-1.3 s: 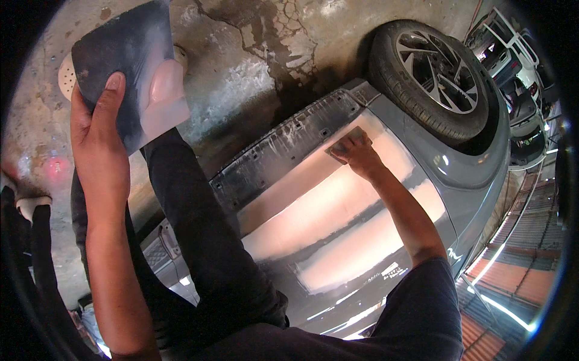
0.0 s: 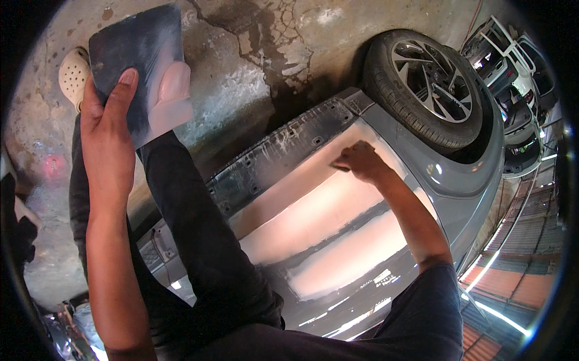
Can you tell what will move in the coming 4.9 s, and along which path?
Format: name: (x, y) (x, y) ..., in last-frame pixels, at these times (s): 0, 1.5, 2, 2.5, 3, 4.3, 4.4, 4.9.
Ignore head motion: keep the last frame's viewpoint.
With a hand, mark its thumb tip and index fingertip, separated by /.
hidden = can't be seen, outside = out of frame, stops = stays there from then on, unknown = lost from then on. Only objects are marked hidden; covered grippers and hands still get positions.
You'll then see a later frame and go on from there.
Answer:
dark putty plate with pink filler: (143, 74) (237, 157) (242, 139) (228, 112) (233, 105) (229, 109) (227, 110) (221, 104)
gray metal putty spreader: (349, 158) (279, 208) (292, 181) (338, 153) (349, 154) (348, 148) (350, 149) (361, 148)
left hand: (125, 68)/(124, 60) (235, 149)/(234, 138) (238, 149)/(226, 133) (219, 121)/(211, 104) (222, 107)/(217, 96) (224, 110)/(216, 93) (222, 110)/(214, 93) (214, 103)/(207, 88)
right hand: (349, 162)/(338, 162) (283, 216)/(271, 186) (293, 205)/(277, 185) (350, 157)/(334, 149) (358, 154)/(348, 154) (355, 152)/(344, 147) (358, 155)/(347, 151) (373, 153)/(359, 149)

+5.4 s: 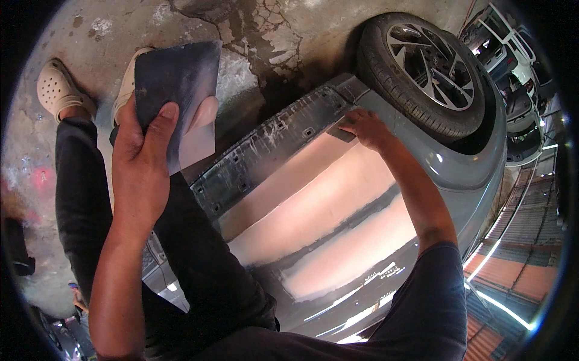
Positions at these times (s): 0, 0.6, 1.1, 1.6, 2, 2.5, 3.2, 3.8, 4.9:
dark putty plate with pink filler: (179, 104) (181, 100) (189, 120) (195, 142) (212, 166) (195, 151) (195, 147) (204, 146) (198, 149)
gray metal putty spreader: (345, 127) (355, 143) (313, 156) (285, 178) (271, 223) (346, 158) (354, 144) (341, 128) (360, 135)
left hand: (165, 103)/(162, 89) (171, 101)/(168, 84) (174, 109)/(176, 94) (180, 131)/(185, 115) (203, 145)/(211, 129) (191, 138)/(182, 116) (191, 134)/(174, 115) (203, 135)/(185, 119) (191, 139)/(188, 119)
right hand: (360, 130)/(343, 126) (365, 146)/(352, 144) (325, 177)/(310, 144) (299, 199)/(277, 180) (289, 237)/(265, 229) (360, 166)/(343, 153) (364, 150)/(353, 140) (352, 134)/(340, 125) (374, 137)/(365, 133)

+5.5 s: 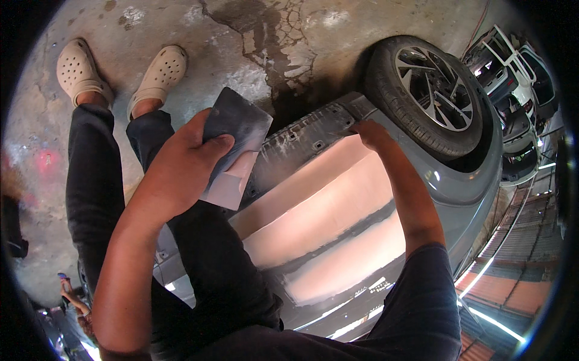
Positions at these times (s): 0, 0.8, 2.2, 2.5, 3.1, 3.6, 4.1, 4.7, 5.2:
dark putty plate with pink filler: (233, 147) (232, 137) (202, 107) (199, 101) (202, 103) (193, 101) (194, 105) (199, 110) (232, 160)
gray metal putty spreader: (353, 130) (355, 137) (332, 176) (329, 162) (329, 162) (342, 181) (331, 154) (337, 178) (275, 190)
left hand: (233, 138)/(224, 122) (220, 120)/(218, 110) (190, 111)/(192, 96) (184, 106)/(187, 91) (187, 104)/(191, 90) (177, 99)/(181, 85) (177, 103)/(184, 88) (186, 105)/(190, 91) (222, 146)/(226, 136)
right hand: (360, 131)/(350, 130) (355, 161)/(350, 140) (334, 188)/(318, 181) (331, 172)/(318, 166) (332, 172)/(321, 166) (348, 186)/(338, 184) (337, 162)/(326, 154) (341, 186)/(331, 183) (290, 218)/(265, 188)

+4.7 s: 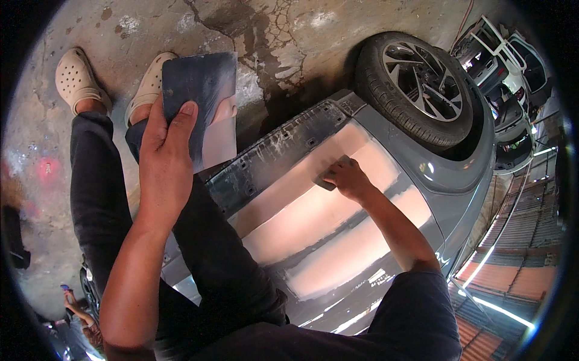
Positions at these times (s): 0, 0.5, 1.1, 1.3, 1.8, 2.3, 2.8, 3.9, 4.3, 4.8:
dark putty plate with pink filler: (202, 109) (232, 156) (247, 143) (236, 137) (209, 115) (211, 118) (200, 115) (197, 113) (194, 109) (200, 103)
gray metal putty spreader: (333, 173) (273, 182) (284, 172) (266, 202) (316, 168) (312, 165) (322, 182) (311, 180) (323, 192) (342, 143)
left hand: (190, 104)/(192, 92) (223, 143)/(226, 134) (233, 151)/(231, 136) (224, 144)/(213, 125) (201, 122)/(200, 104) (204, 121)/(202, 104) (189, 114)/(192, 98) (182, 109)/(186, 93) (183, 105)/(186, 90) (189, 100)/(189, 86)
right hand: (337, 181)/(327, 178) (289, 209)/(264, 179) (293, 195)/(270, 171) (282, 209)/(255, 199) (318, 180)/(306, 173) (312, 176)/(300, 168) (323, 190)/(316, 188) (311, 189)/(302, 186) (329, 198)/(316, 193) (350, 153)/(336, 144)

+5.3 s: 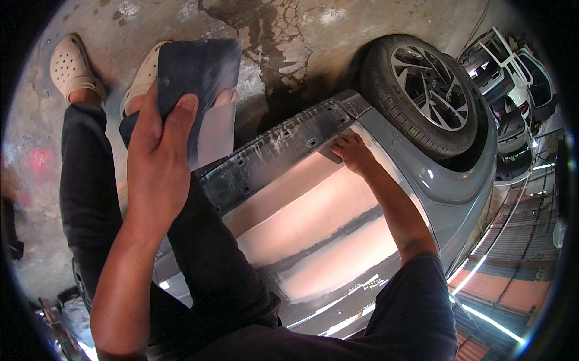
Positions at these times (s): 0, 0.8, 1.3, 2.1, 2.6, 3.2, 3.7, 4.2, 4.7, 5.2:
dark putty plate with pink filler: (199, 101) (186, 101) (194, 104) (193, 105) (186, 124) (161, 162) (164, 149) (166, 149) (162, 145) (151, 146)
gray metal putty spreader: (337, 147) (352, 152) (344, 133) (321, 164) (297, 137) (242, 158) (292, 201) (293, 181) (292, 177) (304, 202)
left hand: (188, 98)/(187, 86) (170, 95)/(171, 79) (186, 101)/(186, 87) (183, 99)/(183, 84) (162, 108)/(171, 99) (145, 158)/(154, 143) (150, 153)/(151, 134) (153, 150)/(154, 129) (151, 146)/(154, 128) (137, 146)/(143, 126)
right hand: (344, 155)/(332, 147) (362, 159)/(351, 152) (355, 139)/(344, 133) (327, 172)/(316, 168) (300, 169)/(288, 124) (260, 185)/(228, 156) (298, 214)/(277, 204) (293, 191)/(282, 182) (292, 188)/(283, 181) (306, 210)/(298, 206)

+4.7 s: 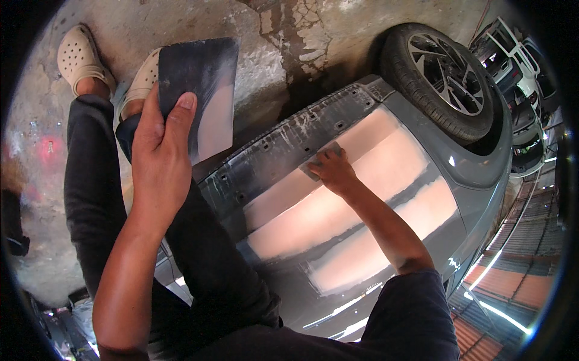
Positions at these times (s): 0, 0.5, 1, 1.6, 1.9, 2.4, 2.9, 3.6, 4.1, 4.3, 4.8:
dark putty plate with pink filler: (199, 97) (187, 95) (188, 95) (187, 94) (186, 101) (211, 165) (228, 180) (149, 126) (144, 126) (141, 126) (145, 122)
gray metal putty spreader: (321, 162) (335, 186) (312, 172) (316, 177) (323, 195) (256, 215) (286, 164) (312, 177) (308, 175) (312, 183) (307, 173)
left hand: (187, 93)/(189, 82) (172, 89)/(177, 77) (173, 90)/(179, 72) (173, 88)/(180, 71) (171, 86)/(178, 75) (197, 151)/(206, 142) (212, 173)/(217, 153) (137, 128)/(149, 110) (130, 125)/(142, 110) stops
right hand: (322, 173)/(312, 166) (338, 194)/(329, 191) (313, 182)/(303, 174) (315, 188)/(309, 185) (325, 204)/(319, 203) (268, 233)/(234, 207) (307, 190)/(275, 165) (313, 186)/(300, 177) (306, 187)/(295, 179) (314, 193)/(304, 188) (307, 185)/(295, 176)

